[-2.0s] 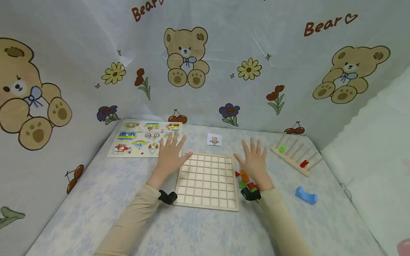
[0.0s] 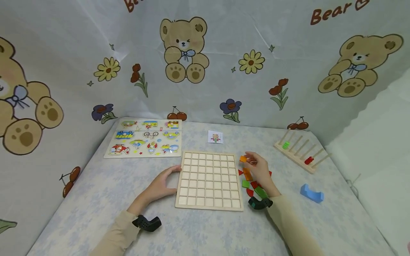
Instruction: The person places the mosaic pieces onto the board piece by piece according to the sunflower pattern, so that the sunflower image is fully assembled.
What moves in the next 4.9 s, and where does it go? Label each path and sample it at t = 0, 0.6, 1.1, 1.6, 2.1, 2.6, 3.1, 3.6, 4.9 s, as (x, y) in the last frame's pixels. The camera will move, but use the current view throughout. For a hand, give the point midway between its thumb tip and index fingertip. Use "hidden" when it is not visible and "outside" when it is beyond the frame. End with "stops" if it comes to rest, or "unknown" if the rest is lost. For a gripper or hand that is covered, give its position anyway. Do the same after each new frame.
orange square tile: (243, 159) (210, 162) stops
red triangle tile: (250, 166) (250, 166) (250, 166) (250, 166) (250, 165) (242, 159) (217, 161) (216, 163) (216, 164)
right hand: (247, 158) (214, 159) (214, 159) (243, 159) (252, 162) (242, 157) (217, 160) (221, 159) (246, 160)

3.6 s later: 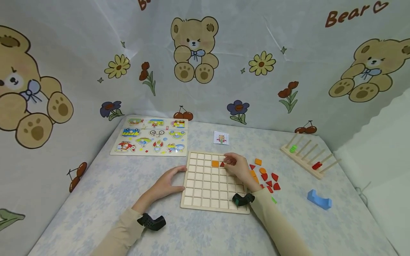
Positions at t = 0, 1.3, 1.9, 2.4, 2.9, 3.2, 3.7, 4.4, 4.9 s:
red triangle tile: (252, 167) (251, 165) (208, 162) stops
orange square tile: (258, 161) (258, 161) (258, 161) (258, 161) (258, 161) (258, 161) (259, 163) (210, 170) (207, 171)
right hand: (227, 160) (252, 162) (211, 159) (210, 162) (213, 160) (240, 156) (261, 161) (213, 169) (208, 171)

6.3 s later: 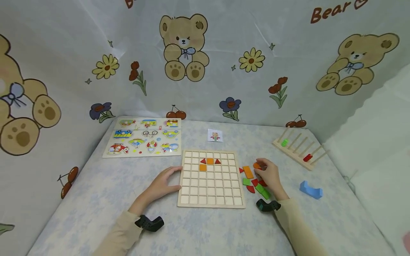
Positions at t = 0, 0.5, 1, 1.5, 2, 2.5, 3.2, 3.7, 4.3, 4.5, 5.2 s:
orange round tile: (257, 166) (251, 162) (214, 163) (211, 167) stops
orange square tile: (247, 169) (247, 169) (247, 169) (247, 169) (247, 169) (247, 168) (220, 167) stops
right hand: (258, 164) (251, 161) (214, 162) (211, 166) (235, 163) (248, 166) (222, 166) (221, 165) (244, 167) (243, 168) (235, 165)

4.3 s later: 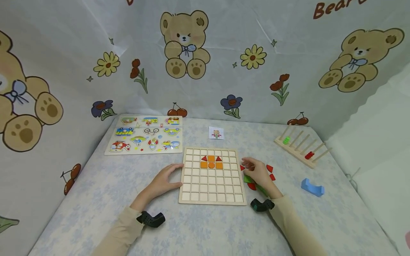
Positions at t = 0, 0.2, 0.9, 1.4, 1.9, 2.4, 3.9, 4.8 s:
red triangle tile: (242, 168) (243, 168) (237, 164) (205, 170) stops
orange square tile: (251, 173) (251, 173) (251, 173) (251, 173) (251, 173) (251, 173) (236, 167) (212, 172)
right hand: (245, 165) (244, 166) (236, 163) (204, 169) (205, 170) (206, 168) (237, 167) (216, 169)

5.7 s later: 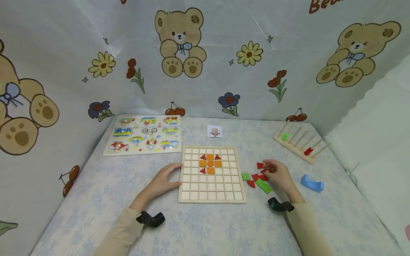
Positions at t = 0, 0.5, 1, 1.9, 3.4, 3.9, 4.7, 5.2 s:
red triangle tile: (264, 171) (264, 170) (230, 169) (218, 170) stops
green square tile: (245, 176) (245, 176) (245, 176) (245, 176) (245, 176) (245, 171) (211, 177) (211, 178)
right hand: (267, 167) (268, 167) (234, 167) (220, 169) (249, 174) (246, 170) (213, 177) (226, 175)

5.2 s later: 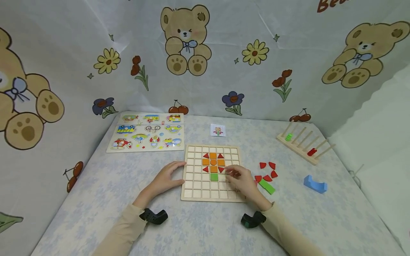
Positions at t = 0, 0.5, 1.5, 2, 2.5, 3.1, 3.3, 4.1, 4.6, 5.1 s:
green square tile: (263, 183) (264, 184) (215, 185) (214, 185) (215, 185) (215, 185) (215, 185) (209, 184) (212, 184) (215, 185)
green square tile: (270, 189) (270, 189) (270, 189) (270, 189) (268, 190) (244, 186) (222, 192) (214, 194) stops
right hand: (229, 174) (266, 184) (218, 185) (219, 186) (260, 186) (246, 187) (225, 193) (212, 188) (215, 184) (218, 184)

